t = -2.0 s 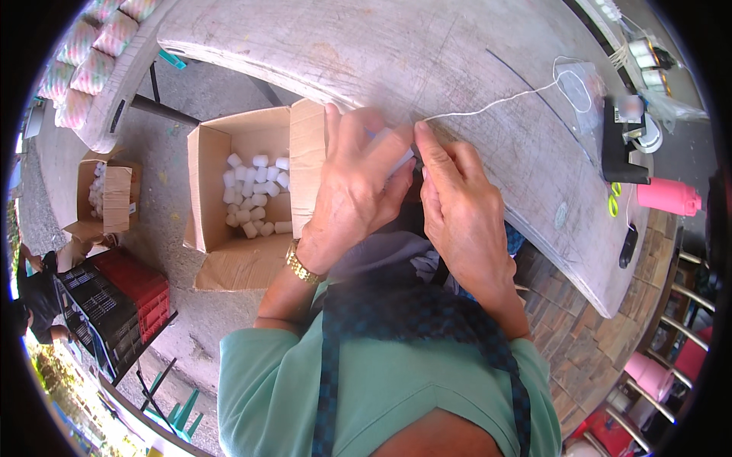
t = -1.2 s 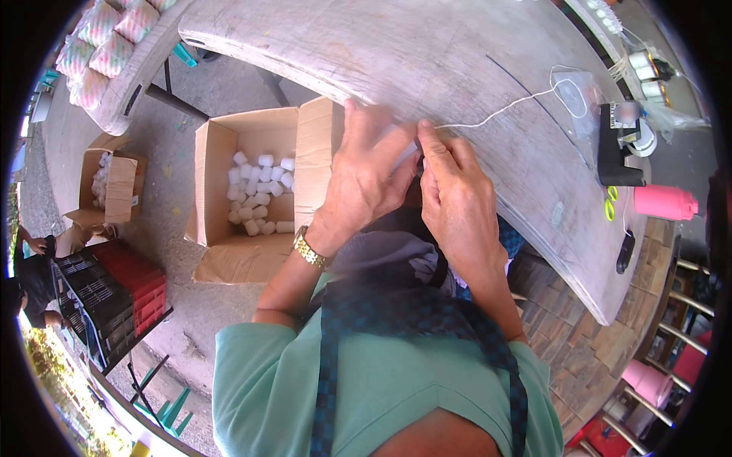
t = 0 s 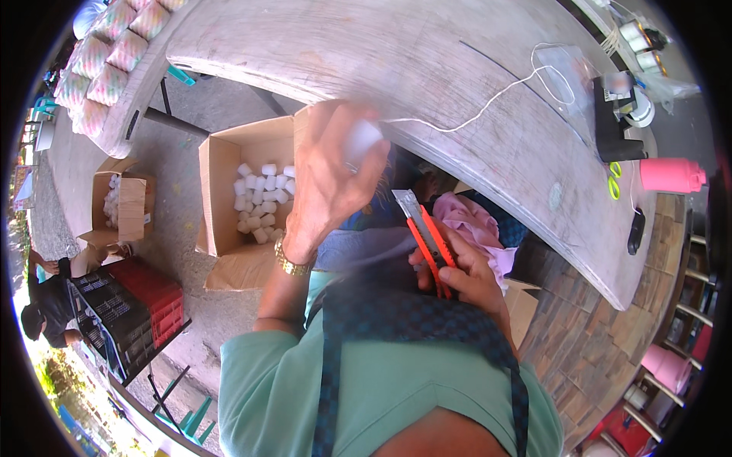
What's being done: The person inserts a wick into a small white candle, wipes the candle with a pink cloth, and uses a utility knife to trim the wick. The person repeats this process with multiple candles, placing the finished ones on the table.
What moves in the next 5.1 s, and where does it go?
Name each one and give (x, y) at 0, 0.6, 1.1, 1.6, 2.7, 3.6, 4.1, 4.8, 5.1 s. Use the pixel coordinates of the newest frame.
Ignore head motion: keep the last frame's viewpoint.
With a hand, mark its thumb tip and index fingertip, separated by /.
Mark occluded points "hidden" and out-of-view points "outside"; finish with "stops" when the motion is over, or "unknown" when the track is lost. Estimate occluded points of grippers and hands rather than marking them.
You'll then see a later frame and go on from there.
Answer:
small white candle: (361, 141) (409, 72) (383, 129) (382, 147) (379, 154) outside outside outside outside
orange utility knife: (428, 242) (450, 225) (464, 200) (441, 176) (428, 175) (571, 134) stops
long white wick string: (511, 86) (518, 44) (504, 50) (499, 54) (490, 56) (494, 61) stops
left hand: (380, 143)/(374, 113) (424, 77)/(424, 45) (390, 131)/(393, 99) (391, 153)/(388, 119) (384, 151)/(390, 126) outside outside outside outside
right hand: (440, 275)/(424, 223) (474, 256)/(447, 208) (483, 234)/(461, 195) (444, 207)/(453, 160) (445, 211)/(429, 162) (568, 169)/(586, 145) stops

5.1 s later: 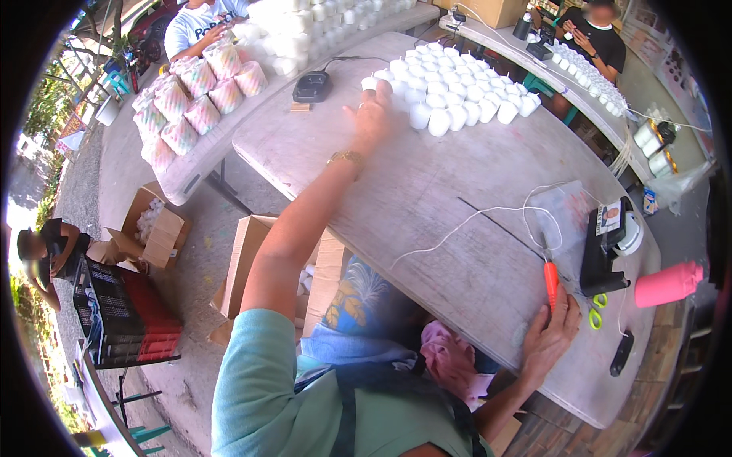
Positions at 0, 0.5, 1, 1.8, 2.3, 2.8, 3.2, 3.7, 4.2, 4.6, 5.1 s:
long white wick string: (494, 208) (494, 208) (494, 208) (485, 218) (474, 217) (455, 223) (495, 269) (500, 294) (498, 280) stops
small white candle: hidden hidden hidden hidden hidden (294, 238) (346, 263) (377, 300) (378, 301) (390, 296) (371, 286)
thin metal rod: (503, 227) (503, 227) (503, 227) (503, 227) (503, 227) (503, 227) (503, 227) (503, 227) (503, 227) (496, 220) (547, 227)
left hand: (400, 113)/(385, 93) (393, 122)/(371, 85) (362, 120)/(351, 93) (313, 292)/(310, 284) (318, 278)/(317, 270) (306, 243)/(281, 224) (316, 260)/(356, 235) (389, 327)/(390, 269) (388, 320)/(385, 270) (402, 314)/(398, 270) (385, 303)/(379, 264)
right hand: (547, 307)/(564, 284) (548, 308)/(565, 285) (553, 304)/(571, 283) (436, 259)/(440, 256) (418, 274)/(430, 266) (410, 282)/(416, 276) (426, 301)/(426, 297) (424, 326)/(425, 323) (534, 288)/(538, 275) (540, 249)/(538, 248) (548, 181)/(552, 181)

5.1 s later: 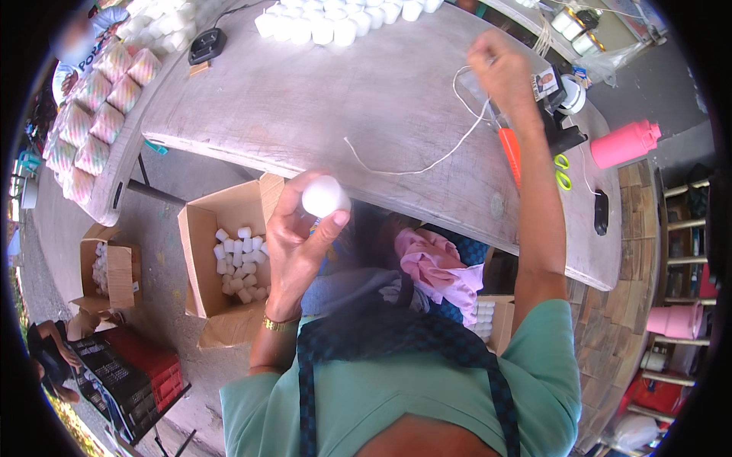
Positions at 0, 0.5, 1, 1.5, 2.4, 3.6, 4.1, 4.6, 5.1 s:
long white wick string: (463, 139) (463, 139) (463, 139) (463, 139) (463, 139) (449, 150) (451, 151) (445, 149) (443, 148)
small white candle: (325, 199) (304, 174) (302, 174) (343, 212) (288, 196) (326, 213) (329, 214) (329, 214) (337, 213)
thin metal rod: (486, 97) (394, 150) (358, 171) (391, 207) (321, 71) stops
left hand: (346, 210)/(324, 174) (326, 188)/(300, 152) (321, 190)/(294, 151) (361, 238)/(344, 167) (286, 198)/(283, 176) (328, 235)/(324, 184) (341, 234)/(333, 189) (344, 233)/(335, 188) (351, 235)/(343, 188)
right hand: (473, 56)/(478, 55) (465, 160)/(433, 133) (438, 188)/(391, 166) (429, 211)/(395, 191) (357, 133)/(355, 124) (371, 216)/(365, 209) (377, 214)/(378, 213) (375, 215)/(373, 211) (388, 210)/(387, 207)

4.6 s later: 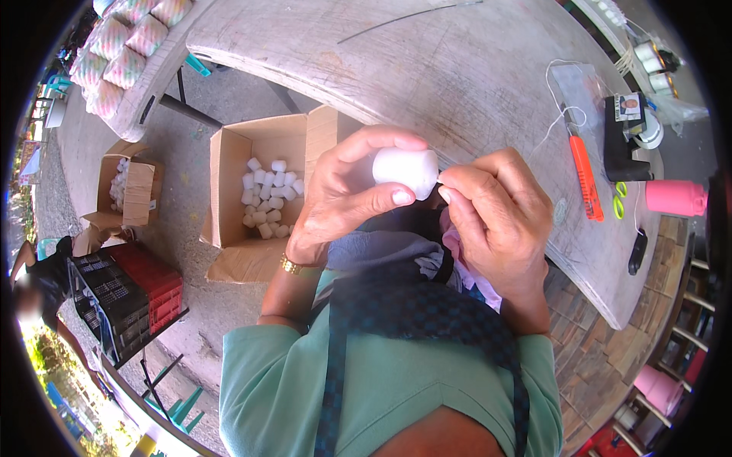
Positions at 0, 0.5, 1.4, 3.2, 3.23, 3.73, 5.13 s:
long white wick string: (543, 139) (541, 137) (542, 139) (581, 154) (579, 155) (573, 159) (547, 146)
small white candle: (405, 171) (415, 173) (429, 177) hidden hidden (477, 186) (453, 159)
left hand: (417, 197)/(419, 143) (426, 202)/(428, 146) (444, 215)/(428, 111) (492, 190)/(501, 141) (494, 186)/(499, 151) (503, 165)/(514, 156) (495, 157)/(492, 151)
right hand: (455, 186)/(460, 182) (472, 185)/(479, 183) (481, 191)/(488, 187) (516, 175)/(531, 175) (527, 172)/(543, 175) (510, 164)/(524, 174) (512, 157)/(525, 155)

